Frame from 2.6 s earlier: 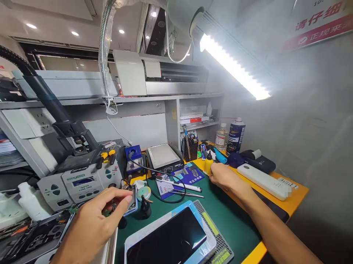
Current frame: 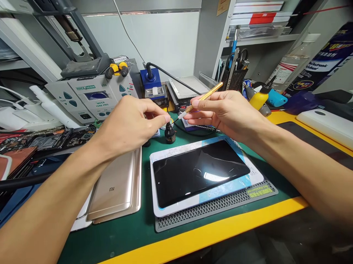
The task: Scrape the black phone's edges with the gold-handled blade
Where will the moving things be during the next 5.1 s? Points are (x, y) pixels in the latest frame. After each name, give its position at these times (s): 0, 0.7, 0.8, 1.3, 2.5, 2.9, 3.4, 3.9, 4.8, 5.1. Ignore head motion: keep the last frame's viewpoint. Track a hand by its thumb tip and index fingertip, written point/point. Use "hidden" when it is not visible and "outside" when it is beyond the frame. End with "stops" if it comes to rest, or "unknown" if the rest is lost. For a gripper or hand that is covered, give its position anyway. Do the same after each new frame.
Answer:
gold-handled blade: (199, 100) (199, 104) (199, 104) (198, 105) (197, 106) (195, 108) (196, 108) (197, 107) (202, 104) (203, 104)
right hand: (192, 103)/(191, 106) (193, 106)/(192, 108) (193, 105)/(191, 108) (193, 107)/(191, 110) (195, 108)/(191, 109) (192, 110)/(191, 111) (195, 111)/(193, 109) (197, 112)/(193, 106) stops

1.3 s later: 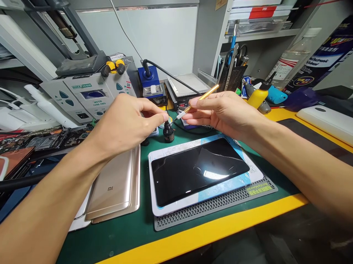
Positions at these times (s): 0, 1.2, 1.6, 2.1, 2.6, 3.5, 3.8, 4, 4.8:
gold-handled blade: (196, 103) (195, 104) (194, 105) (195, 105) (196, 104) (201, 101) (201, 101) (202, 101) (205, 101)
right hand: (192, 105)/(190, 107) (193, 106)/(190, 106) (191, 107)/(189, 108) (194, 109)/(191, 107) (195, 110)/(192, 104) (197, 108)/(194, 101) (197, 109)/(194, 103) (197, 109)/(195, 103) (199, 110)/(198, 103)

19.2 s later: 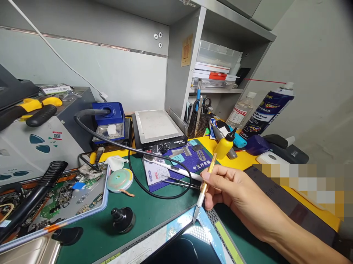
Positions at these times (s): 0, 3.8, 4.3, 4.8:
gold-handled blade: (205, 186) (263, 236) (244, 217) (229, 183)
right hand: (202, 172)/(206, 187) (241, 191)/(264, 217) (228, 182)/(245, 206) (226, 180)/(224, 185)

